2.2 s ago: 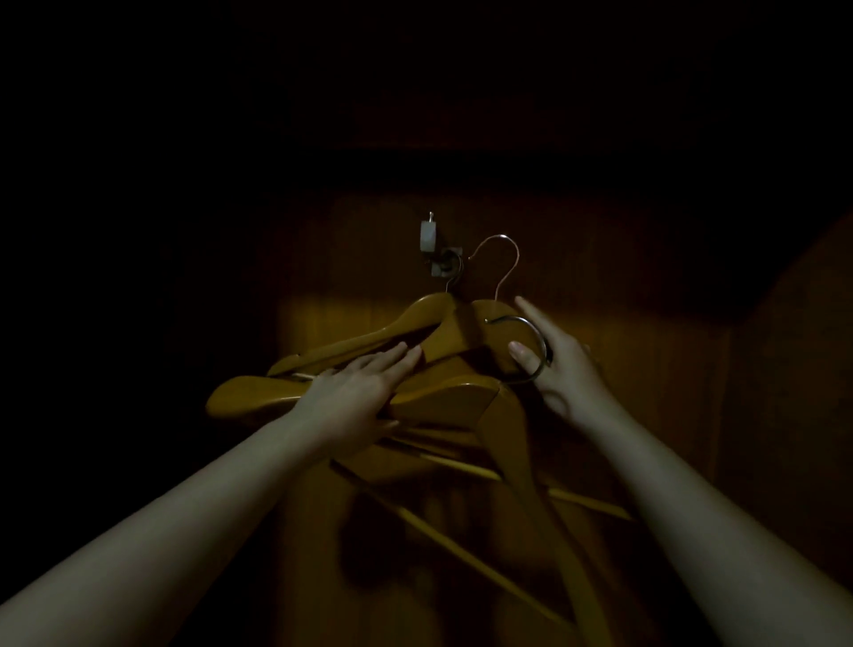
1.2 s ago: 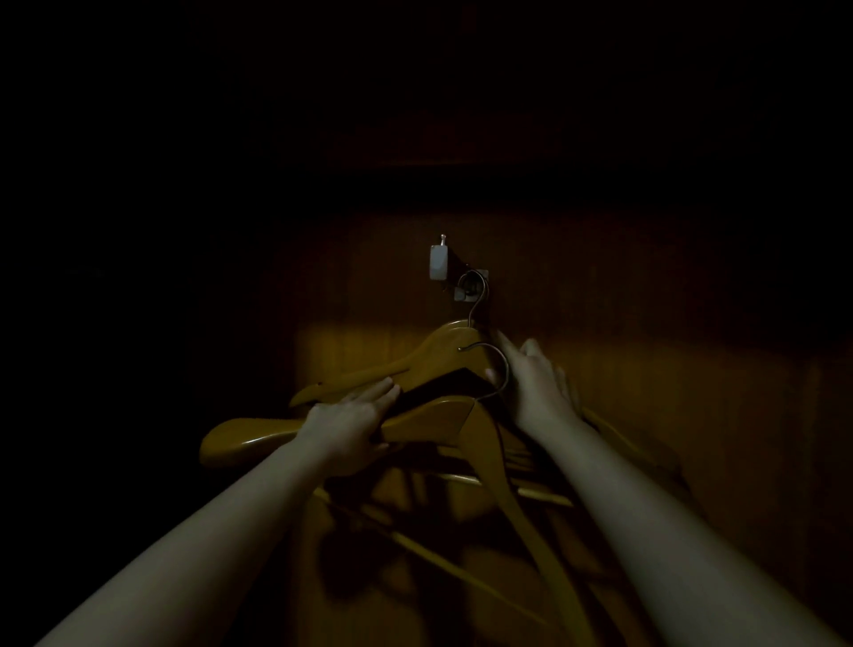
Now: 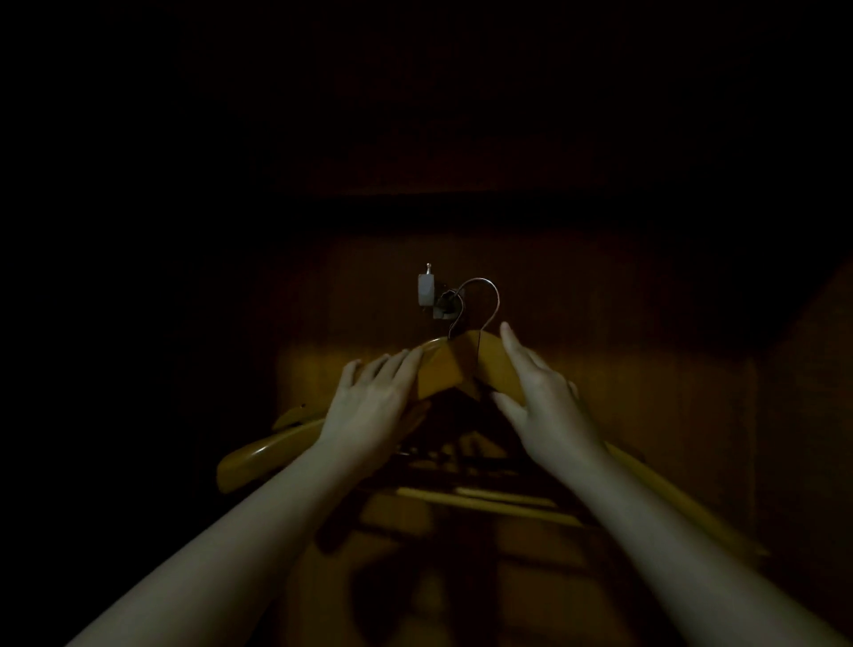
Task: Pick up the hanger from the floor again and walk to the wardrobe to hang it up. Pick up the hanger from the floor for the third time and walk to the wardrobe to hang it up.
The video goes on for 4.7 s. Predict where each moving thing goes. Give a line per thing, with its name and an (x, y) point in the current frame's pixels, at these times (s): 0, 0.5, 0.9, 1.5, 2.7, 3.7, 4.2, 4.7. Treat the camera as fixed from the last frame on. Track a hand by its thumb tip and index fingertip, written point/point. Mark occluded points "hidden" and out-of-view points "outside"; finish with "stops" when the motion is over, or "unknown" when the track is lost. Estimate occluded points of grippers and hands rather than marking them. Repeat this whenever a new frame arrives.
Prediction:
brown wooden hanger: (467, 359) (450, 353) (449, 356) (459, 376) hidden hidden hidden hidden
left hand: (428, 395)/(419, 336) (405, 397)/(401, 362) (404, 395)/(386, 362) (453, 610)/(455, 532) unknown
right hand: (488, 392)/(503, 314) (466, 378)/(469, 314) (462, 381)/(478, 320) (521, 596)/(502, 537) unknown

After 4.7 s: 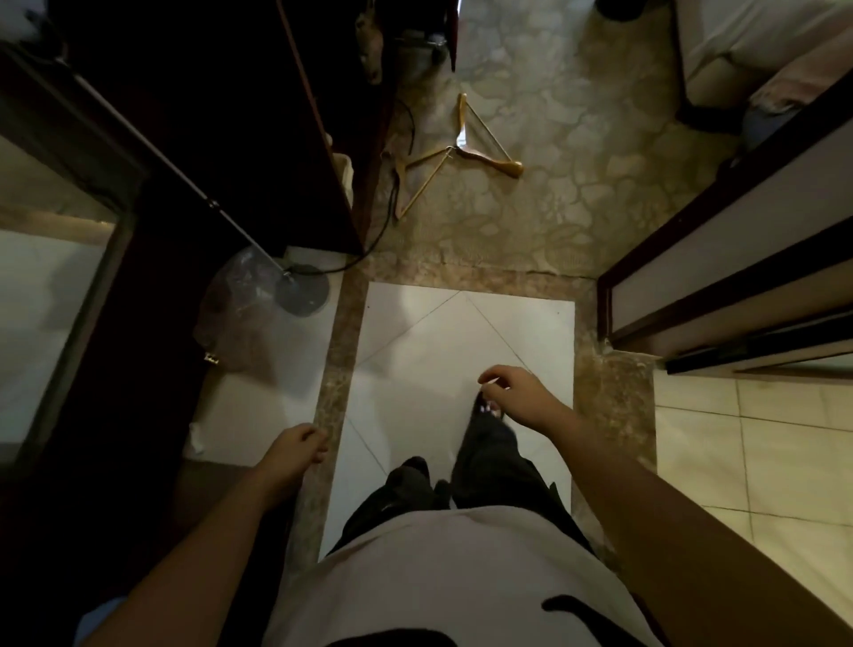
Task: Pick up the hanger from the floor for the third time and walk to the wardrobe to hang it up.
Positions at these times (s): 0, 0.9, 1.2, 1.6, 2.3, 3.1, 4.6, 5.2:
left hand: (324, 435)/(331, 446) (466, 166)/(474, 164) (401, 125)/(406, 124) (444, 40)/(446, 49) (520, 21)/(523, 24) (462, 139)/(456, 142) (445, 122)/(448, 122) (434, 108)/(434, 112)
right hand: (484, 384)/(477, 380) (601, 180)/(594, 191) (526, 77)/(518, 90) (556, 26)/(549, 34) (561, 12)/(557, 23) (484, 124)/(481, 127) (461, 123)/(457, 122) (451, 121)/(453, 113)

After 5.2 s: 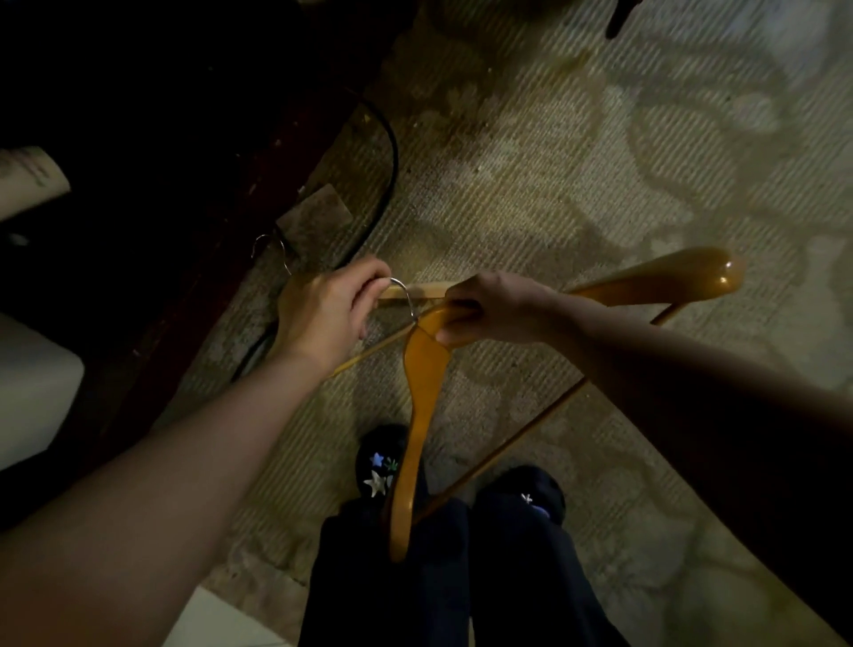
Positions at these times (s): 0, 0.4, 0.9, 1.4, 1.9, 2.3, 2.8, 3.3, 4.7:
glossy orange wooden hanger: (432, 341) (446, 330) (433, 336) (456, 386) (543, 514) hidden hidden hidden outside
pale wooden hanger: (299, 285) (299, 285) (300, 287) (310, 315) outside hidden hidden hidden hidden
left hand: (389, 277)/(392, 278) (343, 334)/(323, 313) (309, 321)/(272, 306) (323, 350)/(293, 331) outside/(174, 643) unknown
right hand: (438, 335)/(453, 327) (449, 328)/(458, 326) (434, 334)/(437, 335) (459, 388)/(463, 393) outside unknown

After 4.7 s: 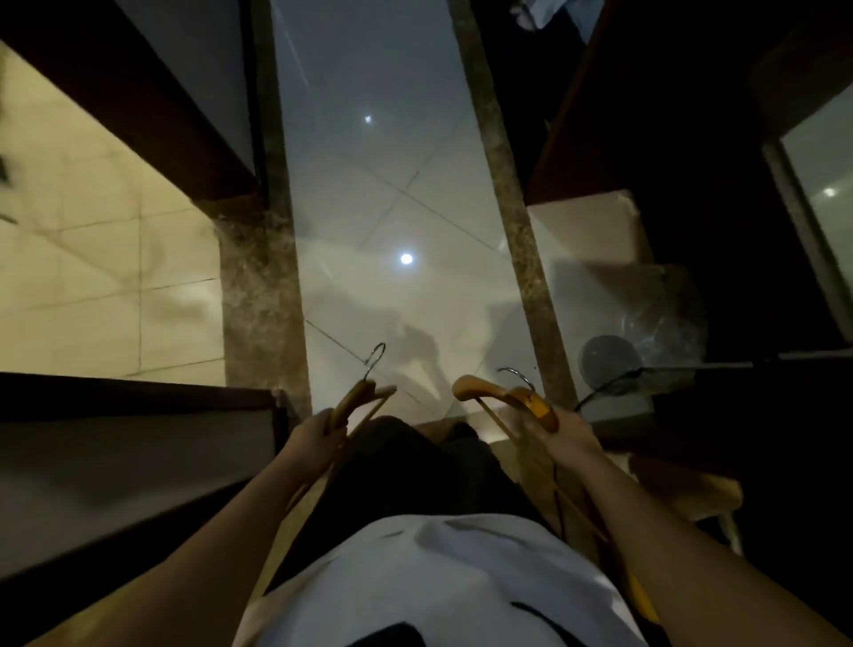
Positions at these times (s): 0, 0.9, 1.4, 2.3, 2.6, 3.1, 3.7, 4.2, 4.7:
glossy orange wooden hanger: (528, 402) (433, 108) outside outside outside outside outside outside hidden
pale wooden hanger: (359, 394) (293, 117) outside outside outside outside outside outside outside
left hand: (342, 430)/(354, 429) (284, 140)/(290, 142) (298, 7)/outside outside outside outside outside outside unknown
right hand: (522, 418)/(527, 417) (442, 131)/(445, 134) outside outside outside outside outside outside unknown

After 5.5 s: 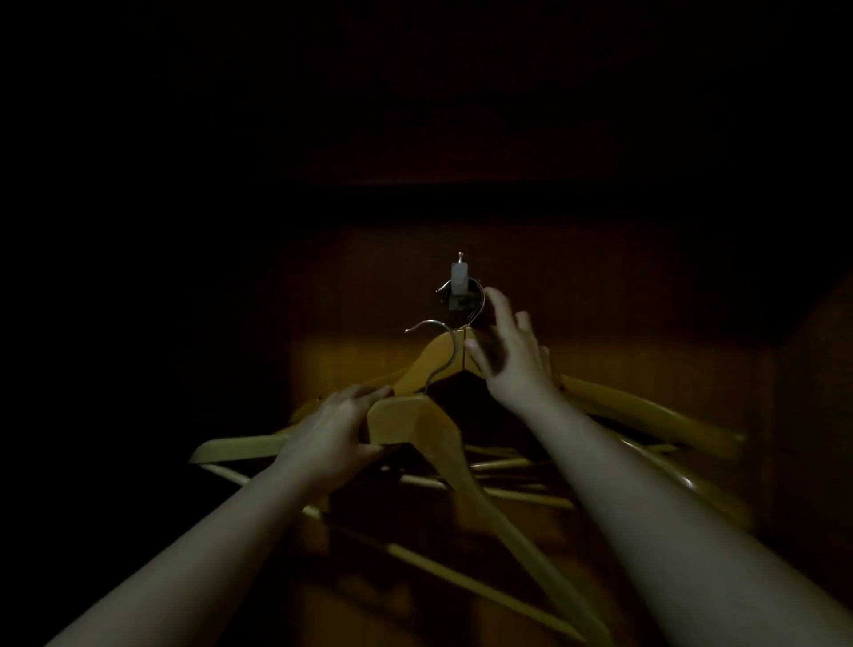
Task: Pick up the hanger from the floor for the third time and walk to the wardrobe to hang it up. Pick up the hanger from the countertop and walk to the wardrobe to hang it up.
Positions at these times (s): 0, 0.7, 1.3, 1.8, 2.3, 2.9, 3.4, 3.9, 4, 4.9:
glossy orange wooden hanger: (458, 352) (438, 336) (438, 336) (438, 336) (438, 336) (438, 336) (438, 336) (438, 336) (438, 336) hidden
pale wooden hanger: (416, 419) (423, 464) (534, 366) (463, 348) (465, 354) (463, 358) (466, 362) (452, 371) (452, 371) hidden
left hand: (396, 439)/(393, 378) (408, 497)/(398, 428) (467, 408)/(472, 345) (414, 386)/(411, 350) (416, 393)/(409, 355) (406, 406)/(396, 348) (422, 443)/(398, 376) outside outside unknown
right hand: (468, 342)/(489, 285) (481, 412)/(483, 360) (548, 414)/(562, 332) (485, 379)/(484, 326) (487, 387)/(487, 339) (484, 395)/(484, 343) (477, 443)/(480, 366) outside outside unknown

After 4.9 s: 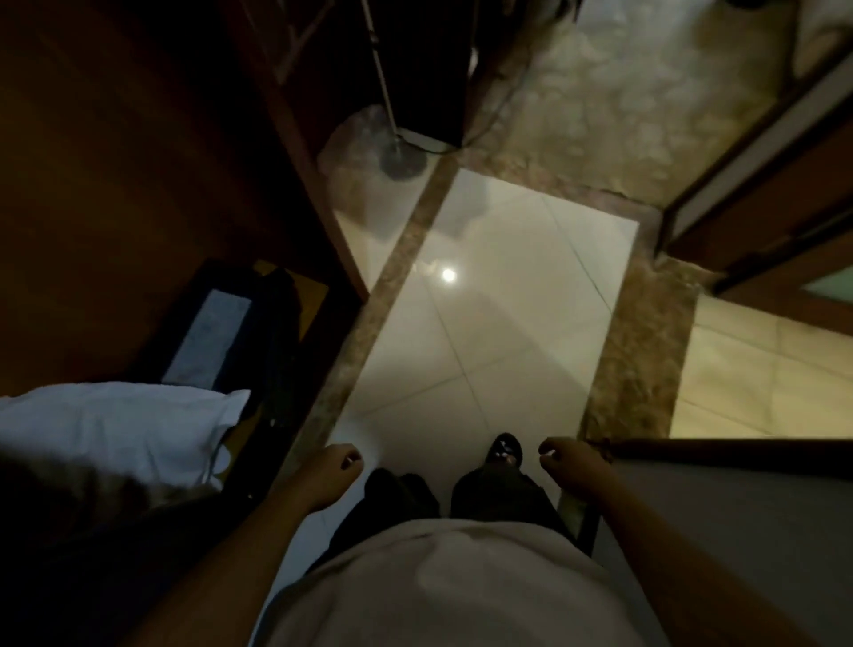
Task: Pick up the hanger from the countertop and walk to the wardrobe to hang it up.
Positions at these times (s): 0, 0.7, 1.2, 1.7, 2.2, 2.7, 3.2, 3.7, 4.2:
left hand: (360, 462)/(358, 476) (500, 344)/(496, 352) (443, 191)/(441, 202) (525, 114)/(519, 128) (632, 8)/(629, 22) outside outside outside outside
right hand: (539, 456)/(538, 454) (660, 411)/(655, 423) (575, 177)/(569, 187) (652, 119)/(643, 130) (716, 46)/(705, 61) outside outside outside outside

